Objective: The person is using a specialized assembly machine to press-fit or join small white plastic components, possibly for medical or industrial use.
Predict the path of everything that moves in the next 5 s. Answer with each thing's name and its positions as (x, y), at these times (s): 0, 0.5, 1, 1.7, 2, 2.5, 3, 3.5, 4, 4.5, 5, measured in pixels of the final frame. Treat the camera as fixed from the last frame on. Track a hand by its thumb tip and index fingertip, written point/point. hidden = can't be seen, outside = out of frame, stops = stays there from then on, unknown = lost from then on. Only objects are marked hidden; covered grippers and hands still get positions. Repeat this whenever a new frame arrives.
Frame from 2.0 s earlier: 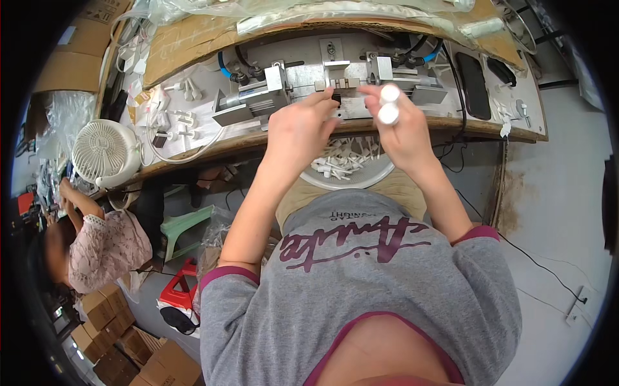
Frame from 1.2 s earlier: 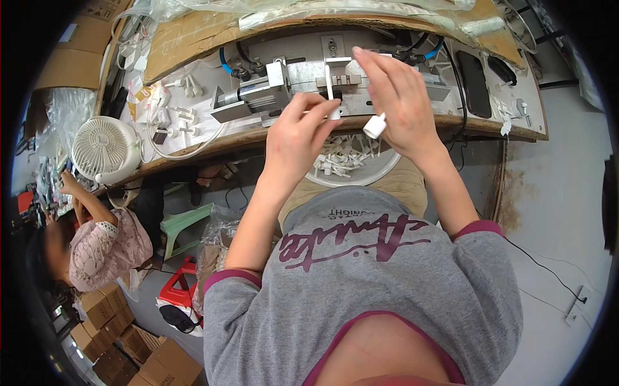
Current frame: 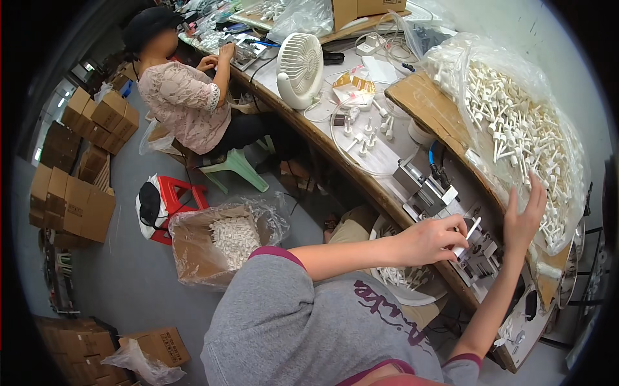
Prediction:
white plastic applicator cap: (466, 238) (451, 239) (457, 224) (458, 222) (458, 222) (458, 222) hidden hidden hidden hidden hidden
bunch of white plastic applicator caps: hidden hidden hidden (495, 156) (499, 146) (502, 178) (501, 220) (496, 241) (476, 268) stops
white plastic applicator cap: hidden hidden hidden hidden hidden hidden (483, 223) (454, 230) (460, 225) hidden hidden
white plastic applicator cap: hidden hidden hidden hidden hidden hidden hidden (512, 224) (482, 237) (452, 229) (456, 224)
left hand: (451, 261)/(462, 248) (436, 256)/(447, 247) (433, 246)/(443, 240) (435, 244)/(444, 238) (436, 245)/(445, 238) (436, 244)/(445, 239) (464, 243)/(473, 204) (436, 247)/(448, 242) (446, 248)/(455, 234) (445, 244)/(459, 231) (437, 244)/(448, 238)
right hand: (518, 188)/(532, 171) (497, 151)/(512, 141) (513, 185)/(516, 171) (500, 167)/(505, 144) (499, 162)/(502, 148) (547, 161)/(546, 163) (520, 223)/(515, 219) (509, 245)/(507, 242) (482, 265)/(482, 261) (491, 262)/(490, 258) (487, 262)/(486, 257)

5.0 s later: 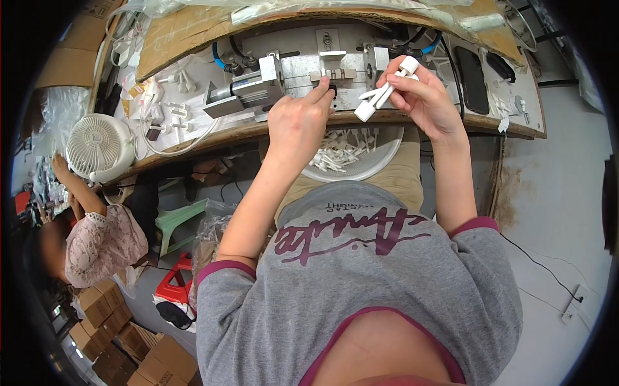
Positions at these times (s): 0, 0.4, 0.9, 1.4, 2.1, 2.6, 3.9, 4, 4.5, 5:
bunch of white plastic applicator caps: (385, 90) (382, 87) (400, 68) (415, 84) (390, 64) (356, 86) hidden hidden hidden hidden
white plastic applicator cap: hidden (362, 103) (325, 89) (323, 71) (323, 74) (323, 90) hidden hidden hidden hidden
left hand: (328, 111)/(330, 94) (341, 115)/(342, 88) (328, 115)/(326, 99) (331, 111)/(331, 93) (327, 114)/(329, 99) (330, 108)/(330, 82) (328, 94)/(322, 69) (329, 104)/(326, 80) (330, 118)/(332, 102) (330, 112)/(331, 97)
right hand: (393, 75)/(387, 72) (389, 76)/(386, 71) (391, 72)/(386, 58) (397, 79)/(403, 68) (378, 85)/(384, 49) (359, 107)/(359, 90) outside outside outside outside

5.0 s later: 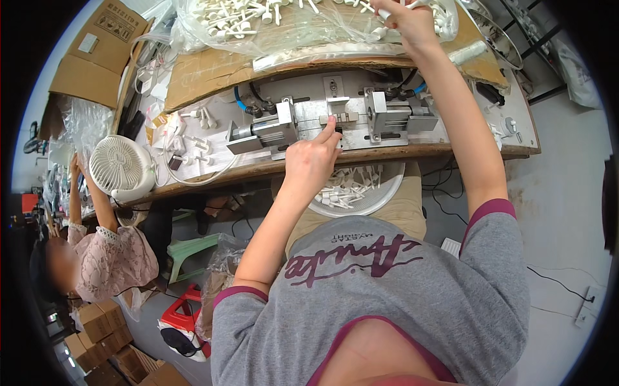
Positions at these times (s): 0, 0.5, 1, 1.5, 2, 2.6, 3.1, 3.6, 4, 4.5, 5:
bunch of white plastic applicator caps: (389, 12) (378, 107) (392, 126) (394, 139) (379, 151) (390, 147) (379, 156) hidden hidden hidden hidden
white plastic applicator cap: hidden (349, 110) (328, 126) (328, 114) hidden hidden hidden hidden hidden hidden hidden
white plastic applicator cap: hidden hidden (363, 98) (362, 117) (345, 141) (328, 114) hidden hidden hidden hidden hidden
white plastic applicator cap: hidden hidden hidden hidden hidden (371, 156) (362, 179) (330, 119) (327, 115) hidden hidden
white plastic applicator cap: hidden hidden hidden hidden hidden hidden hidden (401, 130) (392, 155) (329, 138) (329, 115)
white plastic applicator cap: hidden hidden hidden hidden hidden hidden hidden (392, 134) (386, 134) (395, 115) (387, 119)
left hand: (336, 152)/(336, 139) (359, 136)/(347, 115) (332, 156)/(336, 142) (335, 151)/(334, 137) (357, 159)/(349, 140) (335, 149)/(336, 136) (357, 187)/(365, 171) (336, 153)/(337, 140) (340, 154)/(339, 137) (336, 158)/(336, 142) (337, 155)/(336, 136)
right hand: (373, 1)/outside (350, 96)/(355, 93) (370, 116)/(371, 113) (379, 126)/(374, 122) (360, 137)/(352, 146) (385, 118)/(370, 144) (370, 129)/(337, 153) (375, 123)/(378, 154) (375, 131)/(379, 129) (371, 118)/(370, 103) (385, 103)/(376, 119)

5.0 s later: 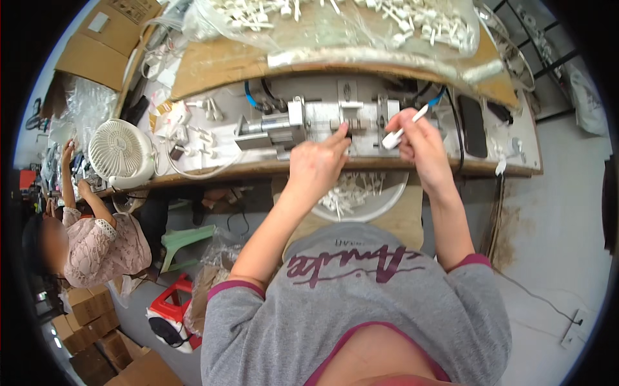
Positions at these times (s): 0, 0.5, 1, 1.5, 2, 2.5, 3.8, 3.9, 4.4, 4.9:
white plastic applicator cap: (342, 118) (329, 162) hidden hidden hidden hidden hidden hidden hidden hidden
white plastic applicator cap: (402, 129) (279, 116) (273, 165) (275, 159) (315, 151) (345, 142) (340, 115) hidden hidden hidden
white plastic applicator cap: hidden hidden hidden hidden hidden hidden (389, 86) (381, 123) (349, 123) (342, 116)
white plastic applicator cap: hidden hidden hidden hidden hidden hidden (417, 63) (408, 96) (405, 104) (410, 113)
left hand: (347, 160)/(348, 140) (302, 136)/(285, 113) (294, 186)/(275, 170) (295, 178)/(279, 163) (324, 176)/(315, 159) (348, 165)/(347, 148) (348, 157)/(350, 137) (364, 160)/(361, 123) (350, 161)/(351, 147) (344, 155)/(347, 142)
right hand: (403, 114)/(391, 129) outside (222, 2)/outside (233, 13)/outside (311, 21)/outside (363, 13)/outside (410, 68)/(398, 55) (397, 105)/(388, 90) (410, 111)/(403, 98) (404, 135)/(406, 115)

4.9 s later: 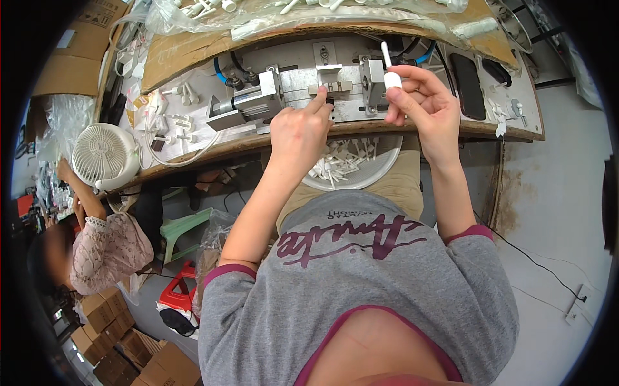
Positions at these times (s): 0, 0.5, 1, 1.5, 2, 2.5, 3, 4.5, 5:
white plastic applicator cap: (320, 82) (325, 105) hidden hidden hidden hidden hidden hidden hidden
white plastic applicator cap: (390, 69) (357, 103) (320, 82) (326, 118) hidden hidden hidden hidden hidden
white plastic applicator cap: hidden hidden hidden (307, 67) (320, 82) (323, 107) hidden hidden hidden
bunch of white plastic applicator caps: hidden hidden hidden hidden outside (350, 5) (378, 82) (379, 110) (374, 106)
white plastic applicator cap: hidden hidden hidden hidden hidden (300, 74) (318, 109) hidden hidden
white plastic applicator cap: hidden hidden hidden hidden hidden hidden hidden (370, 111) (325, 104)
left hand: (327, 124)/(329, 109) (327, 73)/(324, 61) outside (317, 92)/(315, 65) (325, 124)/(326, 110) (323, 84)/(309, 53) (323, 130)/(322, 113) (329, 124)/(327, 107) (330, 128)/(331, 109)
right hand: (387, 96)/(389, 74) (360, 127)/(360, 111) (338, 121)/(331, 112) outside (338, 1)/outside (340, 25)/(338, 20) (369, 85)/(362, 87) (373, 106)/(373, 96) (366, 107)/(357, 91)

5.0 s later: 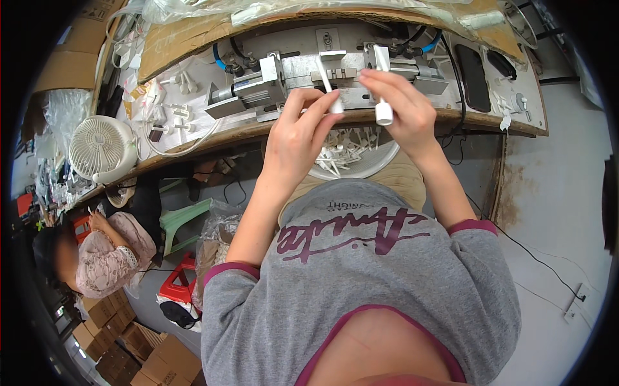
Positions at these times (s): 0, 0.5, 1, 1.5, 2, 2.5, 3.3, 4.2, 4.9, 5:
bunch of white plastic applicator caps: (383, 92) (392, 91) (405, 57) (384, 73) (391, 73) (330, 78) (324, 101) hidden hidden hidden
white plastic applicator cap: (330, 90) (321, 71) (324, 72) (324, 76) hidden hidden hidden hidden hidden hidden
white plastic applicator cap: hidden (384, 104) (371, 100) (332, 94) (323, 71) (327, 108) hidden hidden hidden hidden
white plastic applicator cap: hidden hidden hidden hidden hidden hidden (313, 55) (323, 69) hidden hidden
left hand: (334, 115)/(335, 95) (324, 108)/(328, 94) (333, 111)/(330, 97) (337, 119)/(335, 96) (332, 113)/(331, 98) outside (325, 86)/(314, 64) (328, 111)/(330, 97) outside outside
right hand: (372, 94)/(363, 77) (387, 91)/(386, 81) (376, 88)/(381, 85) (362, 88)/(359, 71) (378, 94)/(379, 73) (347, 118)/(343, 106) outside outside outside outside

